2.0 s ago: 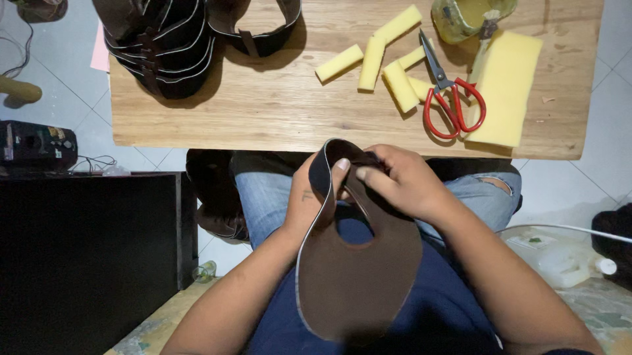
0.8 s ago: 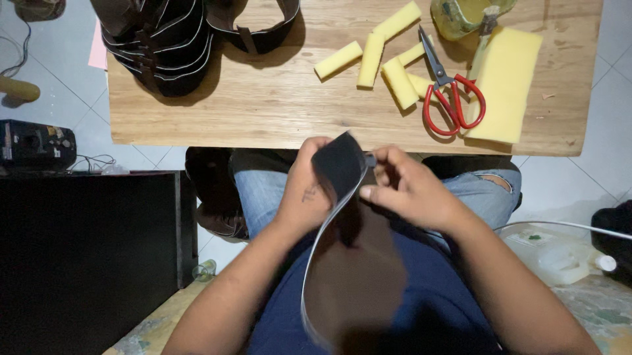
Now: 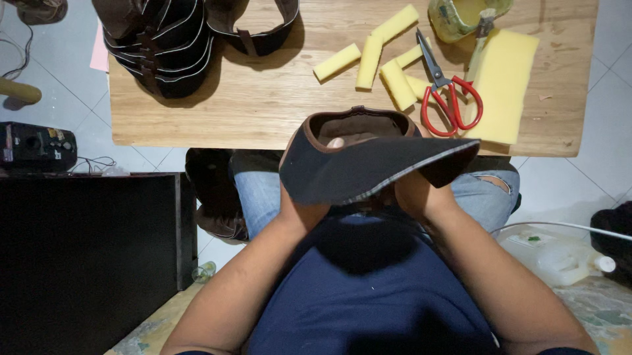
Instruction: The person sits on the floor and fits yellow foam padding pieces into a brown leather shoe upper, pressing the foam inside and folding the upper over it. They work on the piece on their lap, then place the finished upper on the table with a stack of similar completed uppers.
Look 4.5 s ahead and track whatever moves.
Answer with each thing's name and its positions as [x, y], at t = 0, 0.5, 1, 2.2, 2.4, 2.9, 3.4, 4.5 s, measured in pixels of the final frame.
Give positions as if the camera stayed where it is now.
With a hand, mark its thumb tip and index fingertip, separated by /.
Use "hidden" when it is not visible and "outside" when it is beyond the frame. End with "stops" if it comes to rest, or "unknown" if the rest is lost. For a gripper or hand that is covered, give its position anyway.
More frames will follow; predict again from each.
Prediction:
brown and black leather shoe upper: [370, 163] [344, 241] [383, 151] [403, 112] [407, 118] [313, 34] outside hidden
small bunch of leather shoe uppers: [253, 28] [253, 28] [253, 28] [253, 28] [253, 28] [253, 28] [266, 32] outside
left hand: [340, 152]/[335, 135] [343, 154]/[340, 126] [335, 155]/[338, 151] [335, 160]/[331, 133] [337, 172]/[327, 123] [255, 80]/[248, 45] [246, 20]/outside outside
right hand: [381, 156]/[378, 147] [369, 158]/[391, 147] [366, 159]/[367, 145] [382, 150]/[385, 139] [384, 151]/[383, 151] [374, 172]/[372, 160] [377, 189]/[375, 181] [381, 187]/[378, 179]

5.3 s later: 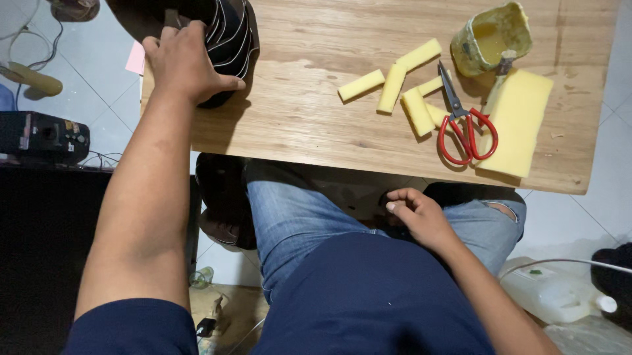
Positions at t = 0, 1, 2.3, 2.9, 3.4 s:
tall stack of finished shoe uppers: [207, 47] [191, 115] [216, 213] [208, 213] [208, 213]
left hand: [239, 89]/[200, 36] [222, 125]/[183, 104] [231, 241]/[234, 234] [225, 252]/[231, 225] [275, 189]/[272, 183]
right hand: [391, 206]/[389, 198] [397, 207]/[395, 201] [405, 218]/[404, 212] [398, 226]/[392, 218] outside

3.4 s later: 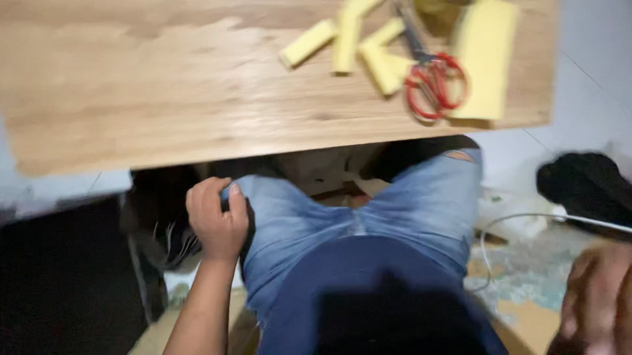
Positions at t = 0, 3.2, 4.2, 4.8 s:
bundle of black leather shoe uppers: hidden [603, 53] [285, 14] [252, 55]
left hand: [235, 188]/[229, 183] [311, 142]/[303, 88] [233, 130]/[230, 76] [203, 127]/[174, 115]
right hand: outside/[631, 347] [533, 76]/[565, 55] [330, 93]/[300, 49] [304, 49]/[320, 23]

